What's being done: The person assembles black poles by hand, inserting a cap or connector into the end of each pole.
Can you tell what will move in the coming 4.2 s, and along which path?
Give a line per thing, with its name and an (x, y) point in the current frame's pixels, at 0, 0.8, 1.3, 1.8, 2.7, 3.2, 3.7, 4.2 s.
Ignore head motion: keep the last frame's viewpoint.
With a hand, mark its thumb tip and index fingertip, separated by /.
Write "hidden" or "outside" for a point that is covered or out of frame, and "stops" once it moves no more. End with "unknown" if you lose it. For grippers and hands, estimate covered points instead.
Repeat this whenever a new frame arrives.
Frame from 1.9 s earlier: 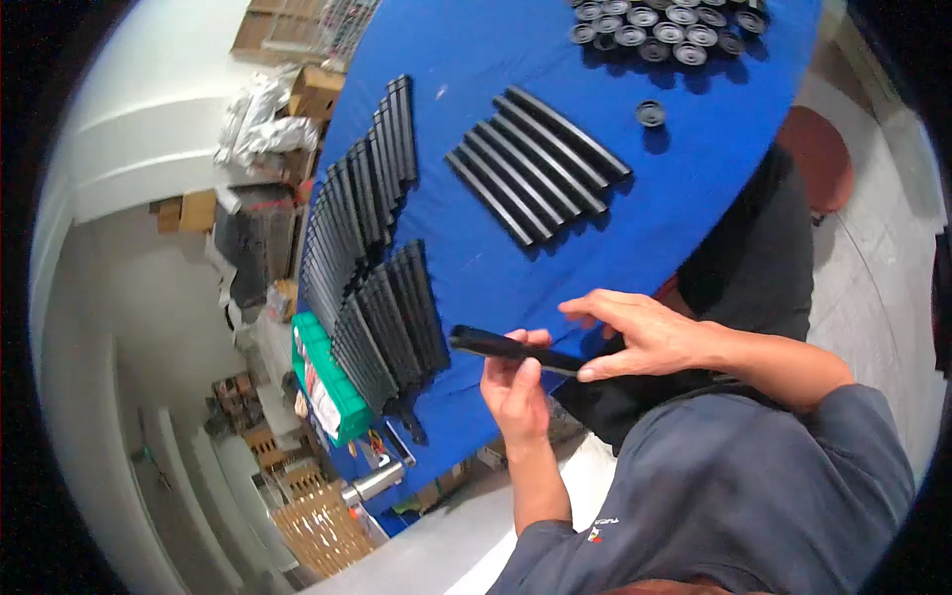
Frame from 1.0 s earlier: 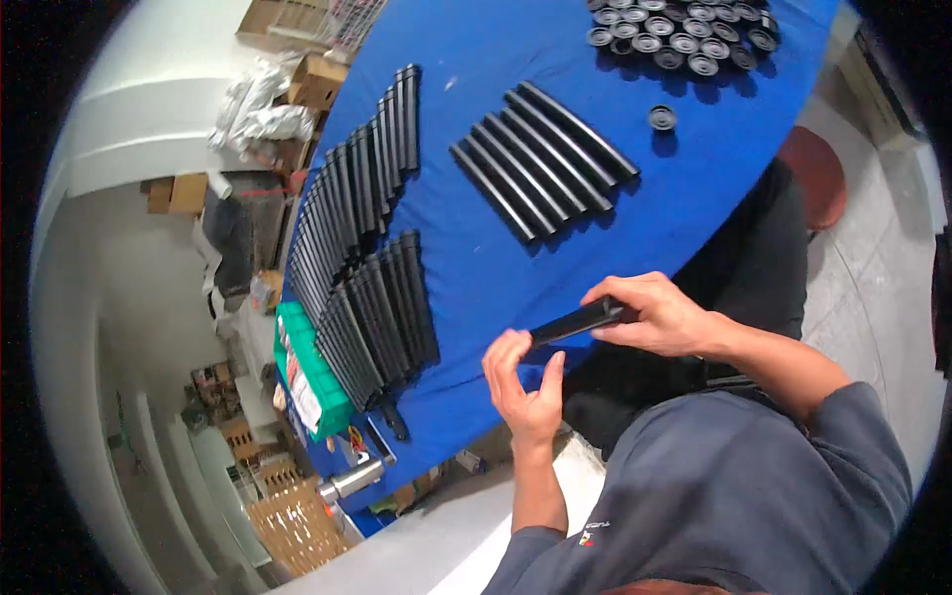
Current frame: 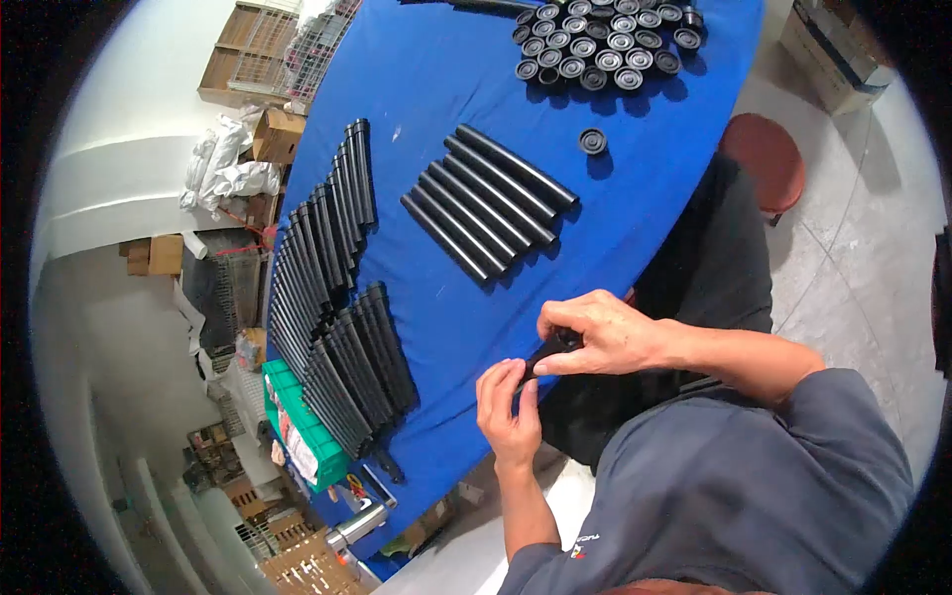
black pole: (541, 358) (521, 363) (503, 349) (475, 350) (477, 350) (474, 351) (482, 347) (486, 355)
round black cap: (592, 141) (592, 141) (592, 141) (588, 136) (557, 306) (551, 313) (561, 307) (562, 316)
left hand: (535, 380)/(521, 365) (505, 382)/(494, 360) (515, 370)/(524, 358) (512, 341)/(493, 321) (506, 340)/(489, 323) (506, 338)/(494, 321) (488, 349)/(478, 315) (488, 358)/(482, 343)
right hand: (544, 371)/(555, 336) (542, 386)/(520, 326) (523, 367)/(526, 331) (585, 160)/(560, 135) (549, 327)/(537, 298) (541, 333)/(528, 304) (552, 337)/(540, 303) (545, 346)/(534, 317)

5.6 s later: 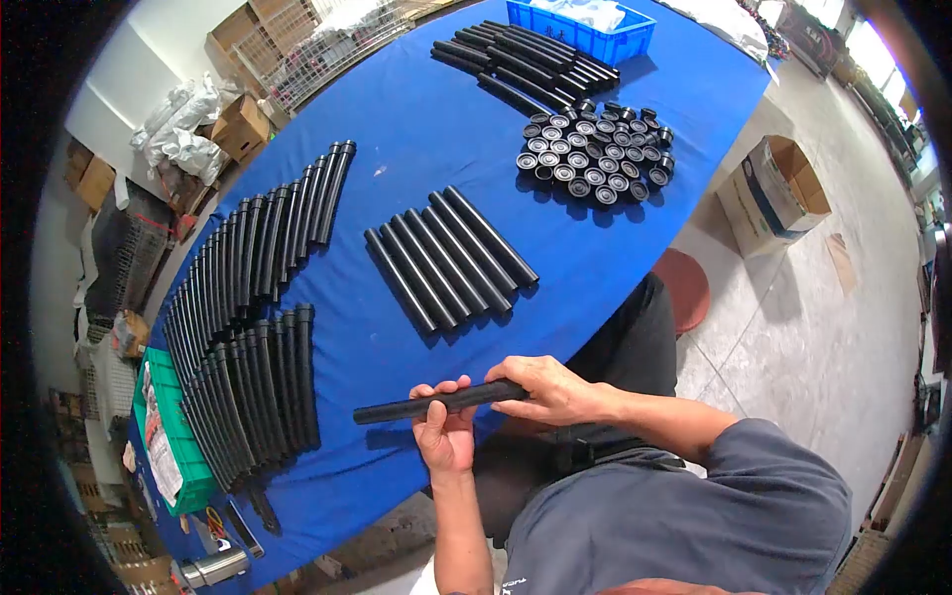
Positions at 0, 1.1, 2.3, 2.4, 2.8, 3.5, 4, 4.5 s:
black pole: (437, 403) (429, 402) (432, 403) (436, 397) (435, 400) (436, 398) (403, 402) (351, 379)
round black cap: (513, 390) (513, 379) (508, 391) (509, 391) (513, 391) (505, 375) (474, 376) (416, 348)
left hand: (435, 407)/(427, 390) (444, 403)/(431, 387) (440, 404)/(430, 386) (439, 403)/(430, 382) (439, 402)/(431, 384) (427, 405)/(422, 387) (406, 417)/(390, 396) (361, 389)/(346, 373)
right hand: (500, 407)/(490, 379) (492, 401)/(490, 380) (493, 408)/(485, 383) (494, 409)/(485, 382) (500, 410)/(486, 381) outside outside outside

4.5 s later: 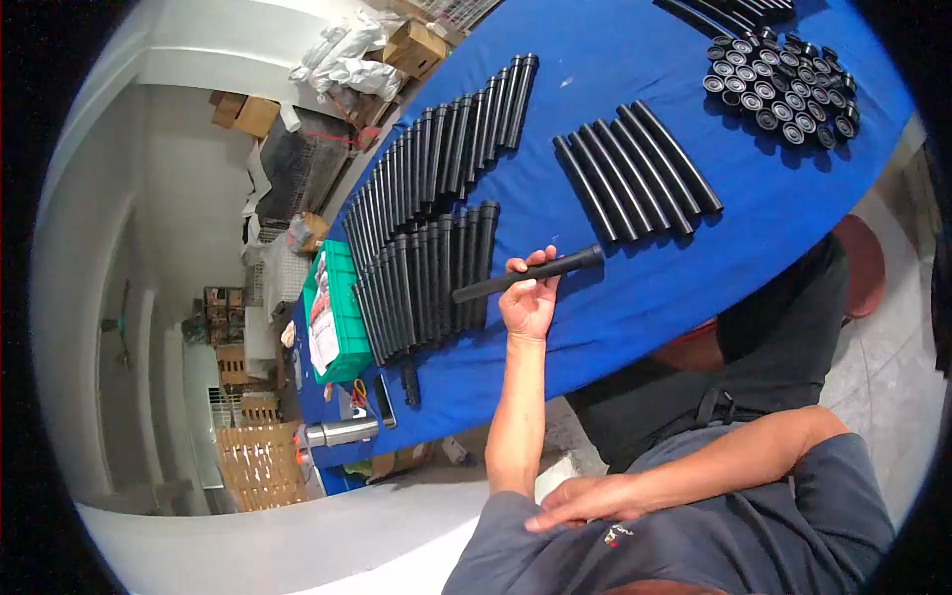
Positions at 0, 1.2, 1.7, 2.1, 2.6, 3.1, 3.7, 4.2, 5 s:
black pole: (525, 275) (527, 278) (527, 279) (527, 279) (528, 280) (527, 282) (525, 278) (577, 310) (619, 310)
round black cap: (593, 256) (592, 261) (593, 264) (594, 266) (596, 269) (598, 269) (597, 266) (647, 298) (696, 309)
right hand: (527, 527)/(543, 539) outside/(555, 594) unknown

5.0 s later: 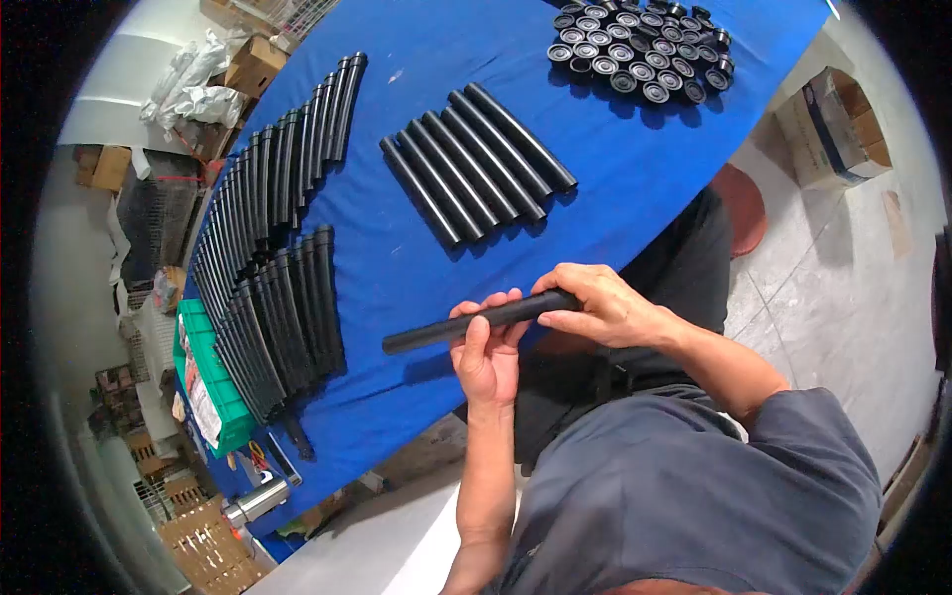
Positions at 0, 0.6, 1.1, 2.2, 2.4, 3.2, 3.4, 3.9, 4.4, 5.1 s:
black pole: (478, 321) (477, 326) (479, 332) (480, 324) (482, 326) (478, 329) (478, 328) (498, 321) (476, 339) (262, 336)
round black cap: (565, 300) (564, 307) (566, 315) (566, 314) (568, 310) (567, 312) (569, 312) (589, 295) (562, 300) (247, 282)
left hand: (476, 323)/(471, 304) (480, 335)/(469, 310) (484, 341)/(472, 315) (482, 338)/(471, 307) (486, 338)/(473, 308) (488, 337)/(476, 312) (487, 336)/(478, 311) (507, 331)/(495, 296) (487, 348)/(476, 314) (270, 330)/(256, 333)
right hand: (549, 322)/(541, 292) (546, 327)/(539, 290) (548, 340)/(540, 307) (549, 339)/(541, 303) (548, 334)/(543, 300) (551, 335)/(545, 302) (552, 336)/(544, 304) (573, 318)/(570, 287) (559, 328)/(545, 270) (602, 161)/(601, 150)

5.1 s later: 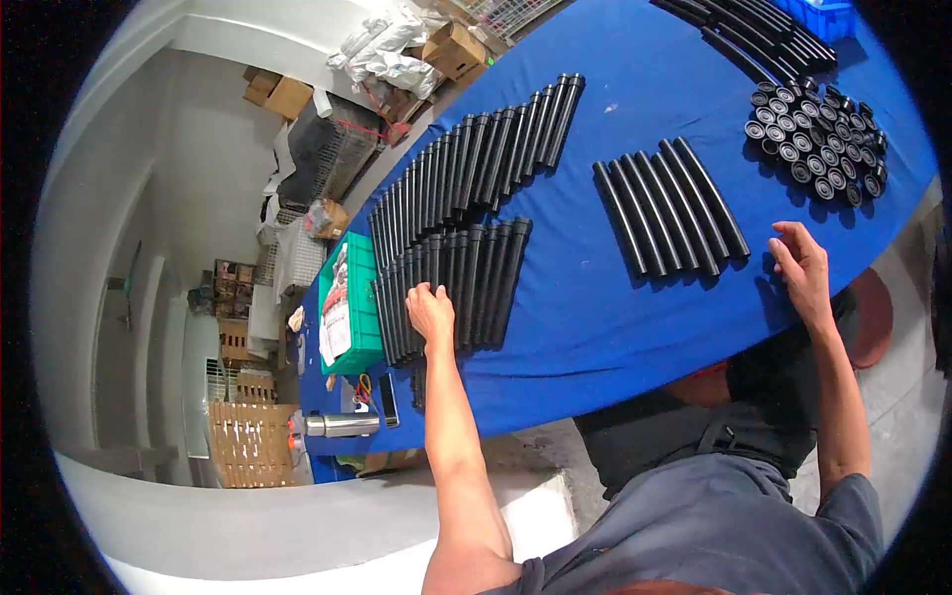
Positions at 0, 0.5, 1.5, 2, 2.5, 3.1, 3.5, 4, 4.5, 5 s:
black pole: (620, 219) (620, 219) (620, 219) (620, 219) (606, 226) (604, 328) (628, 370) (651, 373) (634, 366) (621, 357)
round black cap: (769, 147) (769, 146) (769, 143) (766, 196) (774, 225) stops
left hand: (441, 288)/(426, 285) (439, 284)/(423, 279) (573, 217)/(567, 213) (574, 217)/(568, 213) (606, 221)/(595, 227) (612, 307)/(598, 297) (622, 361)/(609, 336) (638, 377)/(637, 352) (619, 369)/(613, 344) (605, 352)/(625, 350)
right hand: (773, 240)/(774, 230) (773, 241)/(773, 231) (768, 150)/(765, 129) (767, 203)/(773, 189) (757, 276)/(776, 250) (693, 391)/(702, 351) (684, 396)/(689, 372) (681, 392)/(675, 352) (662, 388)/(664, 347) (667, 383)/(664, 354)

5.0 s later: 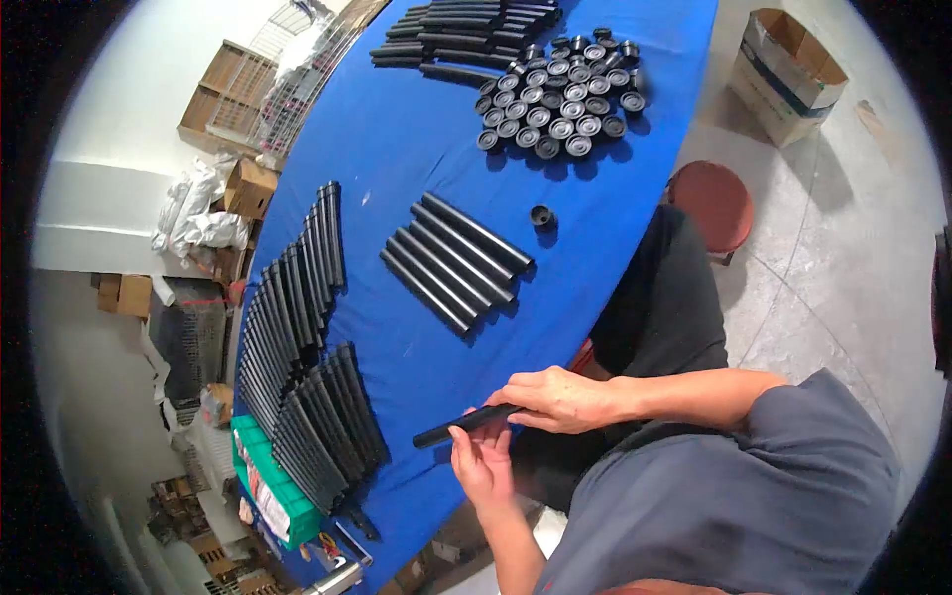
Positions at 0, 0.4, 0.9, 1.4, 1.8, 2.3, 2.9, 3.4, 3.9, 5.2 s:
black pole: (469, 422) (486, 410) (461, 426) (449, 402) (453, 402) (457, 400) (455, 401) (455, 396) (454, 395) (471, 395)
round black cap: (543, 217) (543, 217) (543, 217) (543, 217) (544, 215) (517, 365) (510, 369) (511, 367) (507, 367) (528, 355)
left hand: (452, 426)/(472, 413) (496, 416)/(469, 397) (472, 447)/(445, 446) (451, 407)/(446, 387) (464, 401)/(452, 380) (474, 396)/(459, 383) (474, 395)/(459, 383) (473, 392)/(461, 381) (472, 389)/(464, 378) (449, 413)/(437, 393)
right hand: (514, 425)/(495, 403) (515, 417)/(501, 387) (489, 438)/(470, 415) (526, 301)/(517, 261) (543, 228)/(544, 199) (519, 386)/(500, 357) (509, 389)/(488, 364) (509, 387)/(488, 361) (506, 387)/(486, 363) (513, 383)/(508, 361)

